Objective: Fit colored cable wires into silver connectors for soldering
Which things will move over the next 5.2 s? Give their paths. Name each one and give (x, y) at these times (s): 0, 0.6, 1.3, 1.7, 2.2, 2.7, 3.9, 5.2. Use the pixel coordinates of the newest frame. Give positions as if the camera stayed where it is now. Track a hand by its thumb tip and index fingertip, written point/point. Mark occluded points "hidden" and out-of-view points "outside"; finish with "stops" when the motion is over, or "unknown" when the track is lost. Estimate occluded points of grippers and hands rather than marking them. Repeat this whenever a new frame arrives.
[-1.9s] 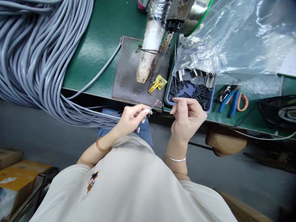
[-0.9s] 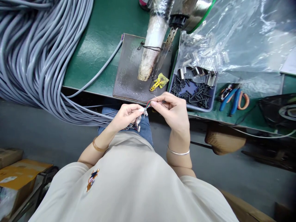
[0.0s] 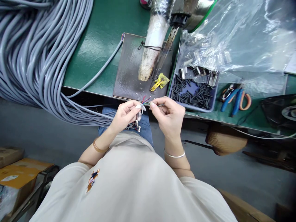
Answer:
gray cable with exposed colored wires: (142, 104) (145, 108) (148, 111) (146, 105) (146, 105) (147, 106) stops
left hand: (143, 106)/(141, 111) (146, 111)/(144, 114) (150, 116)/(146, 114) (148, 107)/(145, 105) (147, 108)/(147, 107) (149, 109)/(146, 109) (145, 111)/(150, 109) (149, 109)/(147, 113)
right hand: (151, 103)/(150, 107) (149, 104)/(151, 106) (152, 109)/(154, 110) (150, 105)/(151, 108) (151, 104)/(151, 106) (150, 104)/(151, 107) stops

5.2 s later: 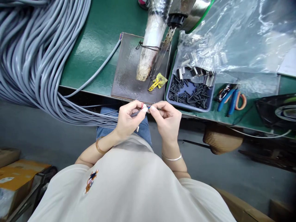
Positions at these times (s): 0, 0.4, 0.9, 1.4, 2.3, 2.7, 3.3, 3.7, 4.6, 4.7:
gray cable with exposed colored wires: (146, 108) (143, 109) (141, 107) (141, 108) (155, 127) (129, 114) (133, 110) (143, 104) (145, 95) (145, 94)
silver multi-pin connector: hidden hidden hidden hidden hidden hidden (206, 64) (169, 103) (151, 93) (151, 93)
thin solder wire: (169, 59) (169, 59) (169, 59) (169, 59) (169, 59) (166, 70) (172, 64) (167, 97) (165, 85) (166, 84)
left hand: (147, 108)/(145, 113) (149, 112)/(141, 114) (145, 107)/(136, 111) (145, 107)/(139, 112) (152, 129)/(154, 136) (133, 116)/(126, 117) (137, 111)/(130, 111) (146, 106)/(138, 107) (148, 96)/(141, 100) (148, 96)/(141, 100)
right hand: (150, 105)/(151, 111) (147, 108)/(147, 114) (149, 111)/(147, 109) (171, 109)/(164, 109) (186, 101)/(189, 104) (179, 70)/(182, 73) (205, 64)/(217, 65) (176, 106)/(181, 111) (155, 100)/(157, 103) (156, 99)/(157, 103)

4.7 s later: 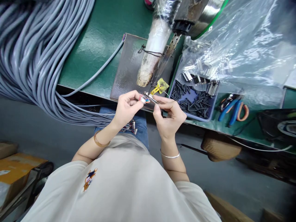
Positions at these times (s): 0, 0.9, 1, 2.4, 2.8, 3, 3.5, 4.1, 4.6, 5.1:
right hand: (155, 105)/(156, 110) (152, 106)/(152, 109) (153, 105)/(155, 108) (150, 104)/(151, 108) (149, 105)/(149, 108) (151, 105)/(151, 108) (151, 104)/(152, 107) (149, 102)/(151, 105) (182, 110)/(190, 101) (152, 108)/(153, 108)

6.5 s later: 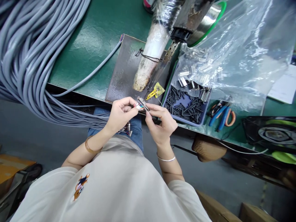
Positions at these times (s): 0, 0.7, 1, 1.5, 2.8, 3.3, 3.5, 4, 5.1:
gray cable with exposed colored wires: (139, 107) (139, 104) (140, 103) (139, 105) (139, 100) (139, 102) (140, 106) (137, 110) (138, 101)
left hand: (143, 109)/(136, 110) (141, 106)/(138, 107) (141, 105)/(139, 107) (141, 106)/(138, 108) (141, 103)/(137, 105) (144, 104)/(137, 106) (144, 108)/(138, 109) (143, 113)/(135, 112) (141, 104)/(136, 104)
right hand: (147, 113)/(147, 115) (147, 109)/(148, 113) (147, 109)/(147, 112) (146, 110)/(147, 113) (146, 106)/(147, 110) (144, 109)/(145, 112) (164, 116)/(167, 113) (147, 113)/(148, 115) (146, 108)/(147, 111)

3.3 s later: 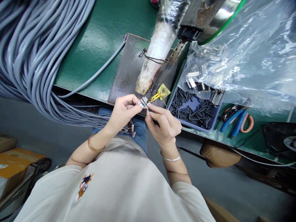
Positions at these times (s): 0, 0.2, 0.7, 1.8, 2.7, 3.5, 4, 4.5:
gray cable with exposed colored wires: (141, 105) (142, 109) (140, 113) (140, 104) (140, 104) (141, 103) (141, 105) (141, 107)
silver multi-pin connector: (145, 103) (147, 107) (144, 110) (145, 101) stops
thin solder wire: (164, 102) (169, 106) (160, 104) (165, 100) stops
left hand: (147, 107)/(139, 109) (147, 112)/(140, 112) (145, 117)/(137, 115) (144, 107)/(138, 107) (145, 106)/(138, 107) (147, 104)/(139, 106) (147, 107)/(138, 108) (146, 110)/(137, 110)
right hand: (147, 112)/(147, 116) (167, 121)/(171, 118) (150, 117)/(150, 119) (149, 111)/(149, 115) (149, 111)/(150, 116) (150, 110)/(151, 114) (150, 111)/(150, 115) (150, 111)/(147, 114)

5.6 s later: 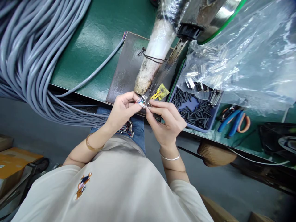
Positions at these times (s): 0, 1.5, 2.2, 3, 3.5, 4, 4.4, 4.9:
gray cable with exposed colored wires: (141, 104) (138, 115) (137, 124) (135, 125) (137, 129) (135, 124) (133, 123) (131, 122)
silver multi-pin connector: (144, 101) (146, 110) (148, 123) (146, 124) (149, 122) (146, 122) (145, 122) (144, 122)
left hand: (147, 106)/(140, 106) (142, 122)/(137, 116) (140, 130)/(138, 125) (140, 133)/(135, 126) (140, 132)/(140, 130) (136, 127)/(137, 126) (137, 126)/(134, 126) (135, 126)/(130, 128)
right hand: (148, 109)/(148, 112) (153, 117)/(153, 120) (154, 119)/(157, 121) (150, 128)/(153, 133) (152, 129)/(155, 133) (160, 128)/(161, 131) (152, 123)/(155, 127) (154, 123)/(157, 128)

